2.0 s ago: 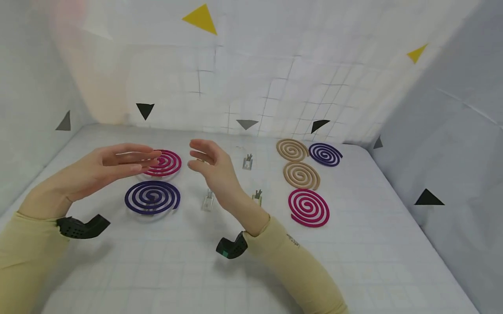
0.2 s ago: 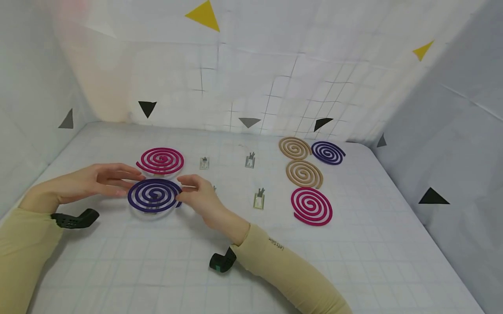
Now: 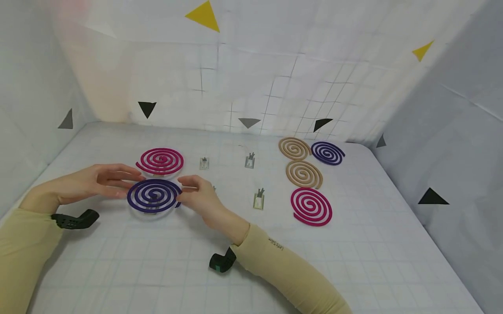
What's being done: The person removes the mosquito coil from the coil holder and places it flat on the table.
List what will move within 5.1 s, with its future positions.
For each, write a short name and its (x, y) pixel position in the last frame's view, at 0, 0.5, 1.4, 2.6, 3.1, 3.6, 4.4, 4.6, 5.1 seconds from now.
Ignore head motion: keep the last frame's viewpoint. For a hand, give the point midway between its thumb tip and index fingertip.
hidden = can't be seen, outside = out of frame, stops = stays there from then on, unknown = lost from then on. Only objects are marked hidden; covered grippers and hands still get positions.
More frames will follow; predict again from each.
purple mosquito coil: (155, 195) (155, 195) (154, 194) (151, 191) (154, 185) (166, 177) (186, 163) (195, 158) (227, 158)
left hand: (137, 183) (139, 185) (138, 184) (133, 178) (135, 173) (146, 166) (164, 154) (174, 152) (210, 152)
right hand: (182, 189) (183, 191) (182, 193) (182, 189) (185, 182) (196, 173) (215, 160) (224, 156) (255, 157)

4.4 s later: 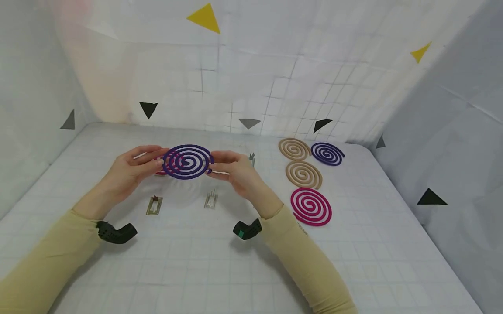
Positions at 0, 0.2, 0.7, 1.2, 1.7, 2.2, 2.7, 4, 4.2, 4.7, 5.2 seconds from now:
purple mosquito coil: (187, 162) (196, 158) (227, 158) (260, 159) (280, 160) (293, 160) (313, 162) (327, 159) (331, 160) (336, 166) (340, 169)
left hand: (166, 154) (176, 152) (211, 152) (246, 154) (267, 157) (284, 158) (306, 159) (318, 156) (320, 159) (324, 162) (331, 165)
right hand: (215, 160) (224, 156) (255, 157) (288, 158) (307, 158) (321, 159) (343, 160) (358, 160) (361, 162) (366, 163) (369, 166)

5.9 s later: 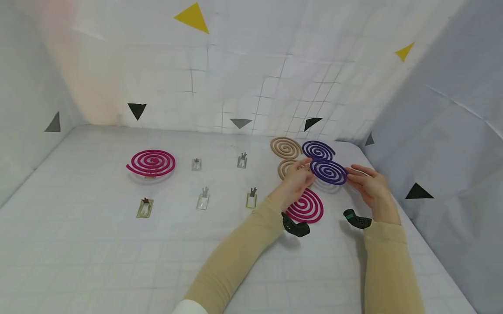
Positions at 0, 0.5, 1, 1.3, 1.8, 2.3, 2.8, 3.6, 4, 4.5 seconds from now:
left hand: (319, 167) (318, 171) (322, 172) (322, 172) (323, 172) (324, 174) (324, 173) (318, 167) (292, 164) (240, 163)
right hand: (356, 170) (357, 172) (361, 173) (361, 173) (357, 173) (355, 171) (356, 167) (348, 147) (332, 144) (304, 146)

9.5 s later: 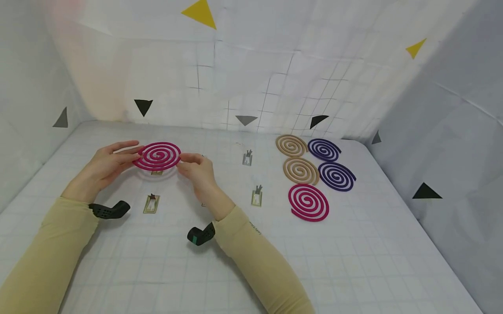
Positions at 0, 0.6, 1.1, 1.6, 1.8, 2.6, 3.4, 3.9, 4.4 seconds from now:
pink mosquito coil: (157, 156) (161, 153) (169, 152) (171, 151) (172, 151) (216, 155) (258, 161) (269, 160) (291, 159)
left hand: (144, 147) (148, 145) (155, 144) (155, 143) (157, 143) (202, 153) (245, 156) (257, 157) (279, 153)
right hand: (183, 160) (186, 157) (194, 153) (195, 153) (197, 153) (242, 155) (284, 161) (296, 160) (319, 156)

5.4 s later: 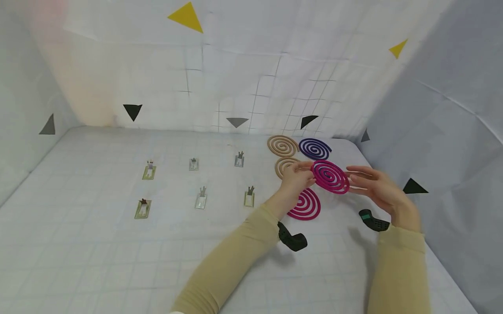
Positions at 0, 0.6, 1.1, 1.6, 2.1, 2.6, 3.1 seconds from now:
pink mosquito coil: (330, 177) (335, 190) (339, 201) (343, 206) stops
left hand: (318, 170) (322, 183) (329, 192) (337, 201) (342, 204) (341, 202) (339, 198)
right hand: (353, 172) (360, 180) (364, 185) (367, 187) (368, 189) (368, 186) (368, 182)

